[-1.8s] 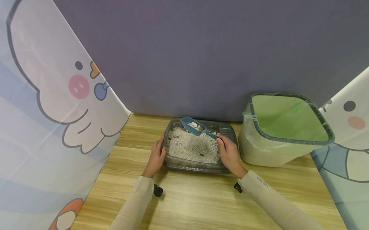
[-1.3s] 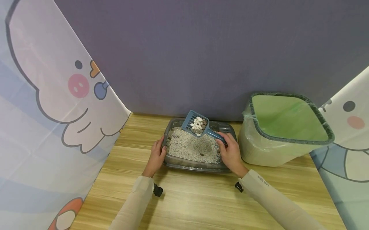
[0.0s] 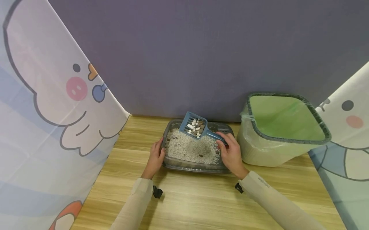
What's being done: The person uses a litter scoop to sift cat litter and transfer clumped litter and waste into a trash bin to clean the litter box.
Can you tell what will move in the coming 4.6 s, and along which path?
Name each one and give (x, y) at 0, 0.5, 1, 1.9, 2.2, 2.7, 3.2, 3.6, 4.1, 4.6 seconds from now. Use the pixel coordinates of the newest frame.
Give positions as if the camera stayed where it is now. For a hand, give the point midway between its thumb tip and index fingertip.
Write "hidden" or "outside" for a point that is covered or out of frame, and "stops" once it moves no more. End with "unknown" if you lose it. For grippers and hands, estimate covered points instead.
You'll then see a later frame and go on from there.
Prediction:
blue slotted litter scoop: (197, 127) (200, 119) (238, 98) (298, 107) (297, 109) (252, 107) (204, 141) (205, 140) (203, 136) (196, 134)
right hand: (218, 139) (225, 131) (271, 113) (342, 121) (345, 121) (289, 122) (222, 142) (217, 139) (214, 137) (208, 134)

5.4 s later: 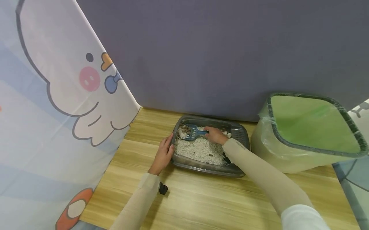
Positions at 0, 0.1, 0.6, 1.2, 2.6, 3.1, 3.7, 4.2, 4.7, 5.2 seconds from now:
blue slotted litter scoop: (193, 132) (191, 133) (198, 132) (207, 126) (213, 133) (217, 131) (248, 109) (322, 110) (342, 107) (243, 131)
right hand: (204, 134) (203, 136) (216, 138) (227, 139) (232, 145) (238, 144) (280, 130) (363, 133) outside (275, 154)

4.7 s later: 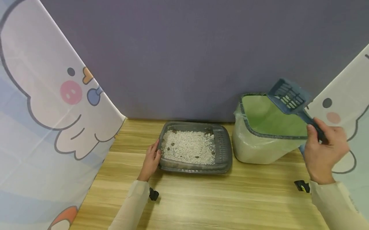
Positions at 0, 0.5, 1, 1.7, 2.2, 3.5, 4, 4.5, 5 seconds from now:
blue slotted litter scoop: (292, 99) (220, 127) (208, 152) (205, 154) (201, 154) (180, 152) (175, 148) (187, 137) (191, 132)
right hand: (318, 121) (247, 143) (221, 153) (214, 150) (211, 149) (188, 155) (190, 153) (203, 149) (208, 146)

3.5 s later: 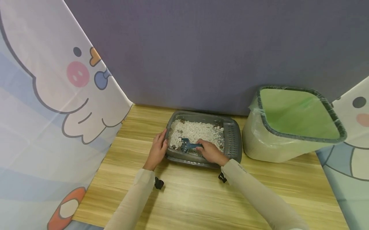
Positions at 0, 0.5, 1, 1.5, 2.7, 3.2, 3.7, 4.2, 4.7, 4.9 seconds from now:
blue slotted litter scoop: (187, 145) (183, 141) (196, 130) (201, 126) (199, 128) (204, 127) (208, 129) (214, 136) (217, 139) (217, 138)
right hand: (195, 149) (199, 147) (213, 144) (218, 142) (221, 138) (223, 138) (227, 138) (234, 141) stops

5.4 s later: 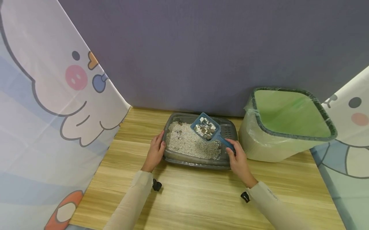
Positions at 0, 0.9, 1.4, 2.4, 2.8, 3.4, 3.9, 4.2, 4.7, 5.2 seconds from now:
blue slotted litter scoop: (208, 129) (211, 119) (287, 96) (307, 95) (244, 111) (198, 143) (187, 147) (184, 146) (183, 146) (181, 145)
right hand: (228, 145) (238, 137) (318, 121) (336, 119) (278, 129) (210, 144) (198, 149) stops

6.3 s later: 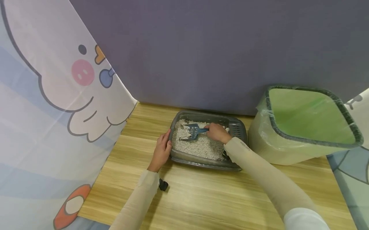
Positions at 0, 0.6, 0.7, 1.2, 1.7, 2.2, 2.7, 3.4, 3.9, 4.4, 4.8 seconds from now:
blue slotted litter scoop: (192, 132) (186, 137) (185, 138) (187, 142) (199, 126) (203, 125) (204, 126) (215, 116) (300, 94) (327, 111) (331, 108)
right hand: (204, 131) (199, 138) (199, 140) (202, 144) (216, 139) (221, 139) (223, 139) (241, 131) (336, 120) (367, 132) outside

